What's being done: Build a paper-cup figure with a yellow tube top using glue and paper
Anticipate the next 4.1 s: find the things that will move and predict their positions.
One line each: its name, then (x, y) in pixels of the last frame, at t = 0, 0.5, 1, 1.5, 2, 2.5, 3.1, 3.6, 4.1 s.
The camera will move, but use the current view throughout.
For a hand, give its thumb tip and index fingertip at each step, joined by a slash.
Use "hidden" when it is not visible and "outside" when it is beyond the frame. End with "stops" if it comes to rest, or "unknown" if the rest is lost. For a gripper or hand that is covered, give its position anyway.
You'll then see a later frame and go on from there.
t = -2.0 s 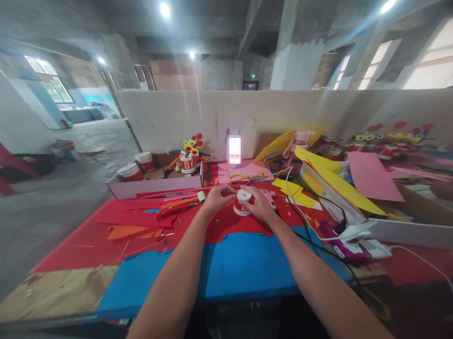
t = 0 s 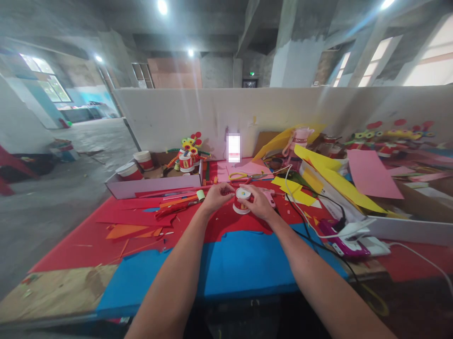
red and white paper cup: (242, 201) (242, 201) (243, 201) (246, 198) (246, 197) (251, 195) stops
dark blue coiled pipe cleaner: hidden hidden hidden hidden (215, 188) (233, 175) (232, 176) (235, 177) (243, 187)
left hand: (235, 195)/(234, 193) (236, 195)/(234, 193) (235, 195)/(234, 191) (210, 180)/(211, 182) (216, 191)/(218, 188) (229, 180)/(229, 176) (228, 183)/(229, 179) (231, 182)/(232, 179) (243, 191)/(247, 184)
right hand: (239, 200)/(237, 186) (239, 199)/(238, 186) (239, 199)/(238, 186) (241, 196)/(242, 183) (240, 195)/(241, 182) (266, 177)/(263, 176) (267, 201)/(270, 192) (274, 182)/(275, 177) (249, 191)/(239, 174)

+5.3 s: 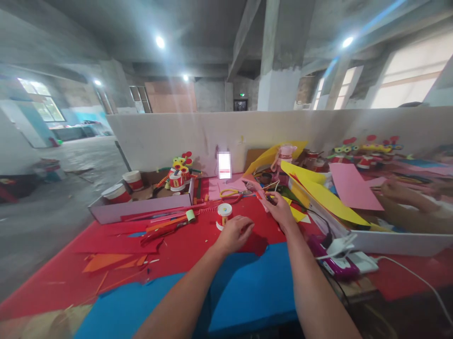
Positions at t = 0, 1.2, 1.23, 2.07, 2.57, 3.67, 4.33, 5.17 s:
pink glue gun: (258, 189) (253, 206) (252, 207) (256, 206) (260, 203) (252, 193) (249, 196) (249, 196)
dark blue coiled pipe cleaner: hidden hidden hidden (238, 206) (227, 201) (217, 199) stops
left hand: (253, 225)/(254, 230) (256, 232)/(256, 238) (255, 229)/(254, 235) (240, 208)/(237, 207) (227, 202)/(224, 200) (221, 201)/(223, 197) stops
right hand: (261, 199)/(263, 195) (259, 200)/(256, 202) (257, 199)/(254, 202) (260, 204)/(262, 208) (266, 199)/(264, 203) (255, 201)/(253, 204) stops

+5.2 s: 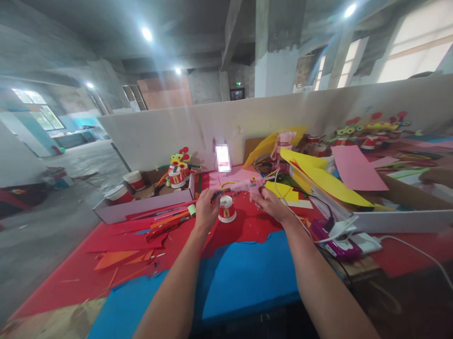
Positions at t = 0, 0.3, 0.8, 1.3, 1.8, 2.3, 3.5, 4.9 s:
pink glue gun: (247, 186) (247, 186) (248, 186) (248, 186) (248, 186) (249, 185) (252, 184) (264, 195)
dark blue coiled pipe cleaner: (218, 194) (218, 194) (218, 194) (217, 193) (218, 193) (216, 194) (216, 194) (234, 196)
left hand: (220, 195)/(222, 193) (220, 195)/(222, 193) (220, 195)/(222, 193) (220, 195)/(222, 192) (220, 195)/(222, 193) (219, 194)/(221, 191) (222, 194)/(222, 191) (236, 200)/(237, 197)
right hand: (251, 192)/(253, 197) (251, 192)/(253, 198) (250, 192)/(252, 199) (250, 192)/(252, 199) (250, 192)/(252, 199) (252, 191)/(252, 198) (254, 190)/(252, 197) (238, 197)/(233, 189)

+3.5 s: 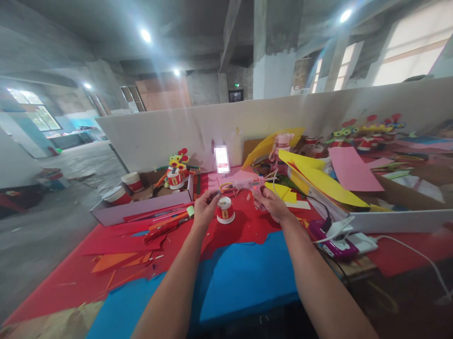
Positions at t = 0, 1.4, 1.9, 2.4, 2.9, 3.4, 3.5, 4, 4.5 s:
pink glue gun: (251, 186) (264, 196) stops
dark blue coiled pipe cleaner: (214, 195) (233, 197) (246, 194) (243, 198) (238, 199) stops
left hand: (221, 195)/(221, 192) (235, 201)/(236, 198) (211, 192)/(212, 188) (227, 210)/(226, 198) stops
right hand: (252, 191)/(251, 198) (236, 198)/(232, 191) (241, 195)/(238, 194) (240, 200)/(236, 197) (236, 202)/(233, 200) stops

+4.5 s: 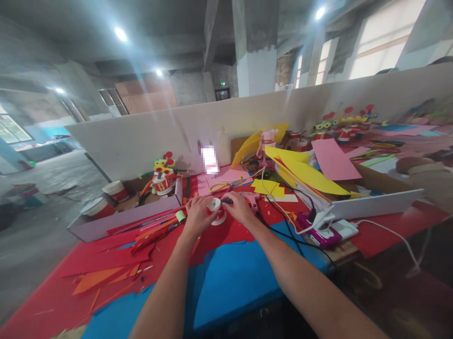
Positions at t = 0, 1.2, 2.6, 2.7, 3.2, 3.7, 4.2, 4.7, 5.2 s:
pink glue gun: (251, 198) (251, 198) (251, 198) (251, 198) (251, 198) (251, 198) (245, 197) (241, 193) (247, 195)
left hand: (217, 210)/(215, 200) (218, 210)/(216, 200) (218, 211)/(216, 200) (218, 212)/(216, 200) (217, 211)/(216, 201) (217, 211)/(214, 201) (216, 210)/(212, 202) (219, 212)/(214, 199) (184, 199)/(189, 197)
right hand: (224, 203)/(221, 202) (225, 203)/(220, 202) (224, 204)/(221, 202) (224, 204)/(220, 202) (224, 205)/(220, 202) (241, 187)/(239, 187) (252, 207)/(253, 206) (245, 192)/(248, 194) (233, 191)/(227, 191)

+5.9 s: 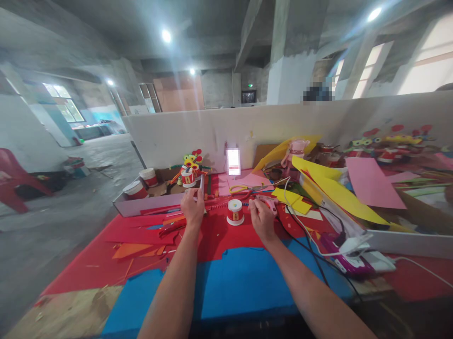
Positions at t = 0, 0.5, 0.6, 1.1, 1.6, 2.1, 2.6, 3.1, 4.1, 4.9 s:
orange coiled pipe cleaner: hidden hidden hidden hidden (215, 182) (238, 204) (239, 205) (238, 201) (232, 200) (224, 195)
left hand: (199, 189)/(201, 190) (210, 184)/(211, 188) (212, 189)/(213, 191) (219, 191)/(221, 191) (218, 185)/(218, 182) (238, 204)/(235, 197) (239, 205)/(238, 201) (235, 204)/(234, 199) (237, 203)/(234, 201) (229, 198)/(227, 196)
right hand: (251, 200)/(250, 211) (240, 209)/(242, 222) (239, 210)/(240, 222) (237, 210)/(240, 221) (241, 208)/(243, 220) (244, 202)/(237, 203) (239, 206)/(239, 206) (243, 204)/(243, 200) (245, 202)/(244, 197) (282, 198)/(282, 202)

